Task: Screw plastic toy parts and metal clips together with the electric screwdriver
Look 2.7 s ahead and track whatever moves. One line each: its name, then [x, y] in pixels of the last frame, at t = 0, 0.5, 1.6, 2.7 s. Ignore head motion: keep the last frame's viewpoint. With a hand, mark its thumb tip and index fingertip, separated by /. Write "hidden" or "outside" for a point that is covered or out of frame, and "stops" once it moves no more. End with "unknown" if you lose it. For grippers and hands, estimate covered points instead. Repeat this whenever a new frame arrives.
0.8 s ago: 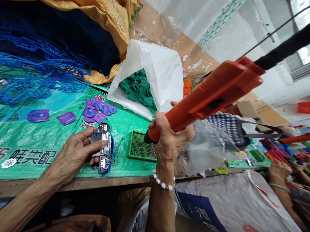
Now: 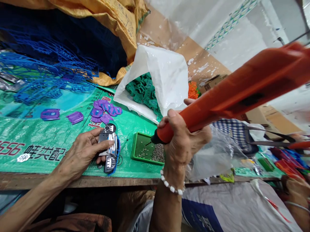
orange electric screwdriver: [225, 100] [193, 77] [180, 79] [192, 69]
right hand: [169, 107]/[184, 103] [131, 80]/[161, 56] [127, 90]/[147, 66] [126, 86]/[153, 69]

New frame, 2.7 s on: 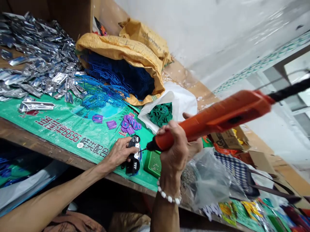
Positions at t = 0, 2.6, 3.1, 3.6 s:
orange electric screwdriver: [208, 121] [191, 92] stops
green tray of screws: [155, 164] [152, 162] [145, 159] [136, 155]
right hand: [172, 121]/[185, 113] [174, 171]/[167, 174] unknown

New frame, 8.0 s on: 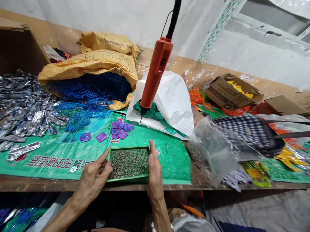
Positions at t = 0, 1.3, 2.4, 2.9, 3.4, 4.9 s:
green tray of screws: [129, 163] [122, 156] [121, 156] [123, 160] [128, 165] [125, 160]

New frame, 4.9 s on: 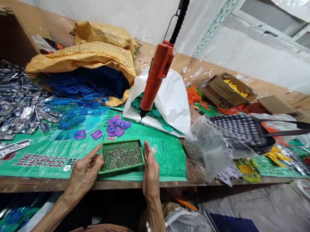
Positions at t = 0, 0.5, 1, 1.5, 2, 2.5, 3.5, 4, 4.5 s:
green tray of screws: [122, 157] [126, 163] [121, 156] [118, 154] [118, 161] [110, 160] [115, 157] [118, 158] hidden
left hand: [104, 157]/[102, 148] [107, 158]/[106, 148] [103, 156]/[101, 147] [101, 155]/[100, 148] [95, 157]/[100, 147] [88, 157]/[97, 146] [97, 157]/[97, 147] [103, 158]/[100, 150] unknown
right hand: [152, 154]/[147, 142] [150, 153]/[146, 142] [152, 154]/[147, 142] [154, 153]/[149, 143] [163, 158]/[170, 150] [162, 156]/[173, 149] [159, 159]/[169, 150] [154, 159]/[165, 148] [156, 166]/[164, 154]

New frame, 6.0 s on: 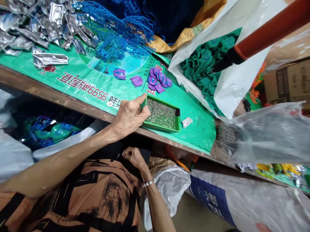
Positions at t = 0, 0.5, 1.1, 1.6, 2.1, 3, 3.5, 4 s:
green tray of screws: [161, 115] [161, 114] [160, 115] [163, 119] [162, 109] [170, 109] [164, 110] [167, 109]
left hand: [147, 106]/[151, 97] [146, 106]/[150, 104] [146, 106]/[147, 97] [146, 107]/[146, 97] [148, 86]/[149, 85] [148, 99]/[152, 97] [148, 95]/[151, 91] [147, 83]/[148, 85]
right hand: [119, 155]/[119, 150] [123, 147]/[125, 143] [128, 149]/[127, 149] [202, 131]/[185, 131] [188, 114]/[181, 113] [197, 115]/[190, 115] [192, 116]/[186, 116] [189, 115]/[183, 116]

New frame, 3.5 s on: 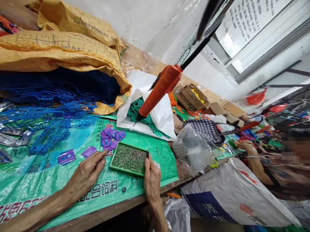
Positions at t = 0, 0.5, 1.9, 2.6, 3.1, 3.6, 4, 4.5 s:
green tray of screws: [129, 159] [131, 158] [120, 169] [131, 160] [131, 161] [130, 167] [127, 159] [132, 159]
left hand: [106, 159]/[110, 150] [101, 151]/[105, 146] [103, 151]/[105, 147] [103, 152]/[105, 147] [102, 152]/[104, 147] [102, 152]/[104, 146] [103, 152]/[106, 147] [105, 152]/[107, 149]
right hand: [150, 157]/[149, 153] [147, 158]/[146, 154] [145, 162]/[143, 157] [148, 162]/[146, 157] stops

